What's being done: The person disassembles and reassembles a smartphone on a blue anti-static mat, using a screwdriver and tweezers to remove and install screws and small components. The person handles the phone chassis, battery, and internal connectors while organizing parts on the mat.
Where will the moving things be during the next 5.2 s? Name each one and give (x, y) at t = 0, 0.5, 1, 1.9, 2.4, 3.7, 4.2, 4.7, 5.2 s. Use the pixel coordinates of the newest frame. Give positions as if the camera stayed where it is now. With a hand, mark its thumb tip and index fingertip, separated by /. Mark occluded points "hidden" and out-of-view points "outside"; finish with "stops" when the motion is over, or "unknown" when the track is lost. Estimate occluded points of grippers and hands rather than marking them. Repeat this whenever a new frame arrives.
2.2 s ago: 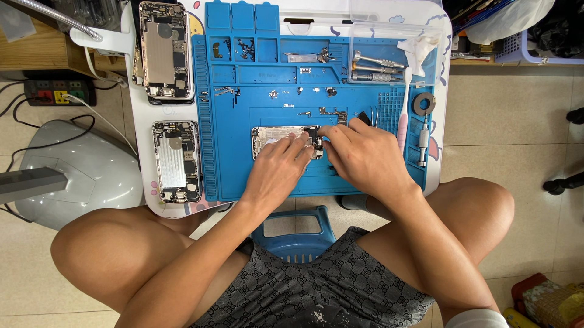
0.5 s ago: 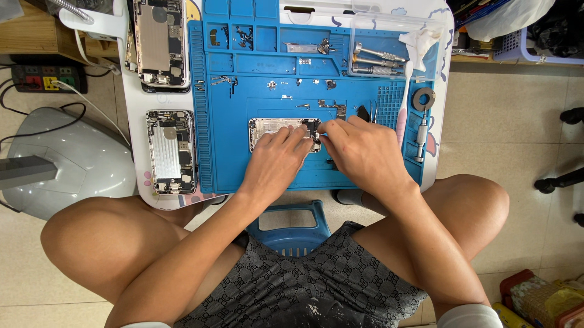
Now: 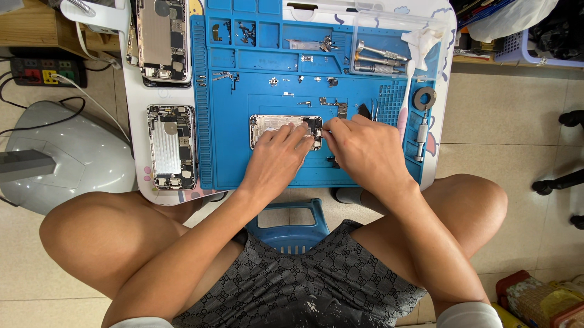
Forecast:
light blue precision screwdriver: hidden hidden hidden hidden (375, 150) hidden (416, 143) stops
metal tweezers: (374, 112) (374, 112) (374, 112) (374, 112) (374, 112) (374, 112) (374, 124) (330, 141) (328, 142)
left hand: (303, 147)/(307, 142) (303, 147)/(307, 144) (304, 146)/(307, 147) (301, 138)/(305, 122) (304, 132)/(309, 122) (309, 128)/(309, 120) (309, 131)/(310, 122) (307, 130)/(310, 125) (307, 130)/(310, 127)
right hand: (330, 131)/(337, 135) (325, 131)/(332, 137) (326, 131)/(334, 134) (324, 136)/(329, 142) (370, 145)/(364, 137) (406, 124)/(406, 118) (375, 128)/(377, 117) (339, 148)/(329, 139) (333, 147)/(330, 142)

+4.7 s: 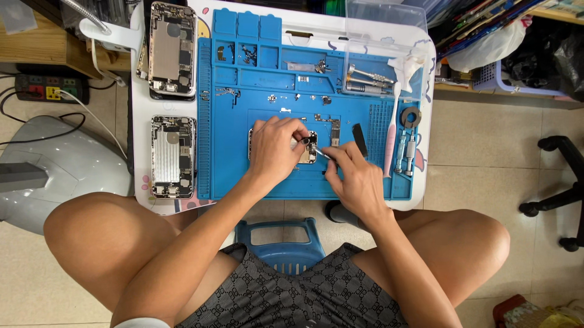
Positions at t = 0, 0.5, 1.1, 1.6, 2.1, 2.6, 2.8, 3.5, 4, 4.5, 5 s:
metal tweezers: (324, 155) (321, 156) (319, 157) (320, 156) (324, 153) (327, 145) (329, 142) (326, 141) (323, 139) stops
left hand: (302, 143)/(304, 138) (302, 144)/(305, 140) (301, 144)/(305, 140) (304, 143)/(305, 140) (305, 142)/(305, 139) (305, 144)/(308, 137) (305, 142)/(307, 135) (305, 139)/(308, 133) (301, 136)/(306, 133) (300, 146)/(307, 124) (300, 146)/(300, 143)
right hand: (332, 159)/(323, 150) (326, 159)/(324, 155) (324, 158)/(322, 156) (324, 159)/(322, 157) (330, 155)/(327, 153) (332, 150)/(329, 146) (334, 145)/(332, 142) (332, 144)/(329, 141) stops

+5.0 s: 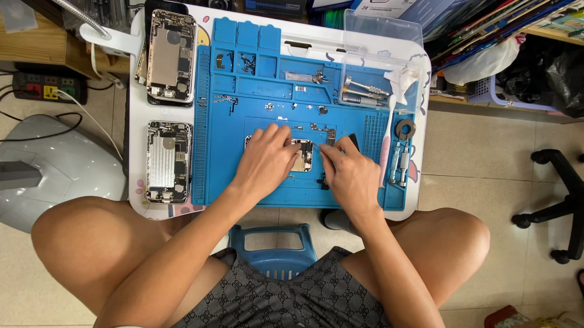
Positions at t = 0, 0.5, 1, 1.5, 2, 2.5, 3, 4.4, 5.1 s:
metal tweezers: (318, 146) (318, 145) (319, 146) (320, 145) (321, 146) (323, 145) (319, 147) (376, 151) (365, 160)
left hand: (295, 154)/(295, 151) (299, 156)/(297, 152) (315, 170)/(303, 151) (316, 172)/(305, 147) (313, 169)/(309, 146) (311, 168)/(307, 147) (312, 170)/(308, 147) (314, 173)/(305, 150) (317, 181)/(305, 152)
right hand: (325, 152)/(322, 150) (324, 152)/(322, 150) (323, 152)/(322, 149) (325, 150)/(323, 147) (325, 150)/(323, 148) (326, 144)/(324, 139) (325, 148)/(324, 147) (371, 148)/(373, 138) (359, 160)/(366, 153)

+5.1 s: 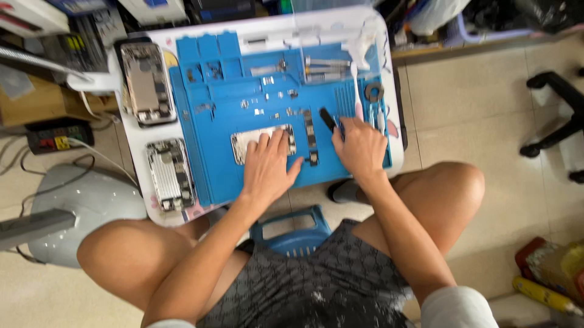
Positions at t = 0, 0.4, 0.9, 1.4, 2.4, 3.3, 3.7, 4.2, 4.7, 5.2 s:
left hand: (302, 159)/(285, 136) (297, 152)/(285, 141) (280, 136)/(276, 132) (263, 120)/(262, 115) (252, 152)/(252, 151) (264, 154)/(262, 157) (265, 167)/(264, 166) (277, 165)/(275, 165) (279, 160)/(276, 164) (283, 160)/(276, 165)
right hand: (337, 131)/(341, 123) (355, 121)/(363, 116) (379, 205)/(377, 200) (293, 249)/(283, 237) (328, 212)/(325, 210) (373, 129)/(379, 133) (367, 133)/(378, 138) (369, 135)/(376, 138) (357, 126)/(360, 125) (345, 133)/(348, 135)

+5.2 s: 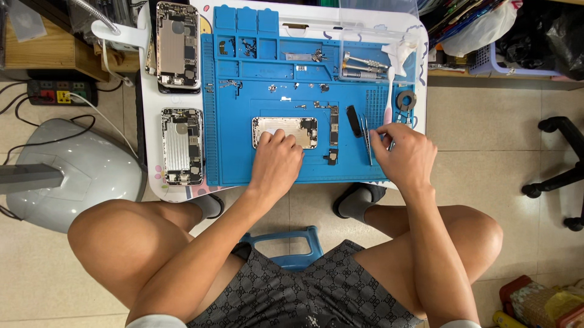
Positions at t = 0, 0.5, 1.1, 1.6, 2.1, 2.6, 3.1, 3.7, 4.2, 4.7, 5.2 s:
left hand: (303, 151)/(294, 155) (295, 149)/(293, 158) (307, 150)/(302, 153) (308, 141)/(312, 142) (313, 131)/(316, 134) (314, 133)/(319, 136) (311, 132)/(317, 133) (300, 144)/(301, 136) (299, 148)/(304, 137) (291, 145)/(306, 134) (292, 145)/(307, 133)
right hand: (376, 133)/(378, 135) (374, 132)/(375, 133) (362, 130)/(362, 133) (308, 148)/(307, 138) (313, 137)/(311, 130) (314, 139)/(317, 135) (312, 134)/(317, 133) (312, 134)/(316, 130) (316, 134)/(314, 130) stops

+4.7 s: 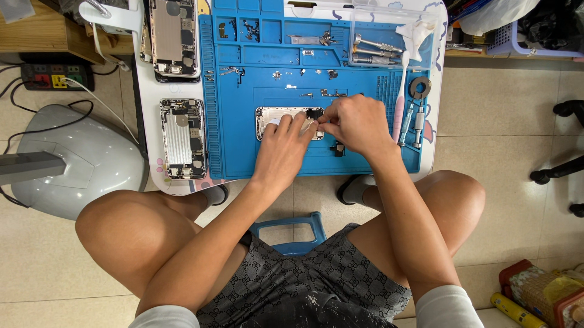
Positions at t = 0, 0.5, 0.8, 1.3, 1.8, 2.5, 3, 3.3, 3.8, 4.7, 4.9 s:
light blue precision screwdriver: (406, 123) (406, 123) (406, 123) (406, 123) (406, 123) (406, 123) (419, 118) (429, 110) (409, 111) (415, 109) (421, 113)
left hand: (298, 137)/(313, 126) (299, 137)/(315, 125) (297, 136)/(315, 124) (298, 137)/(315, 125) (307, 135)/(315, 122) (311, 130)/(307, 128) (299, 150)/(296, 153) (305, 149)/(304, 153) (302, 152)/(303, 157) (260, 105)/(265, 122) (287, 108)/(287, 119)
right hand: (325, 125)/(325, 121) (325, 125)/(323, 119) (323, 124)/(323, 121) (324, 120)/(328, 118) (381, 107)/(379, 106) (416, 120)/(418, 123) (421, 125)/(422, 130) (433, 117)/(428, 116) (414, 115)/(410, 114) (413, 104)/(412, 103) (440, 103)/(421, 109)

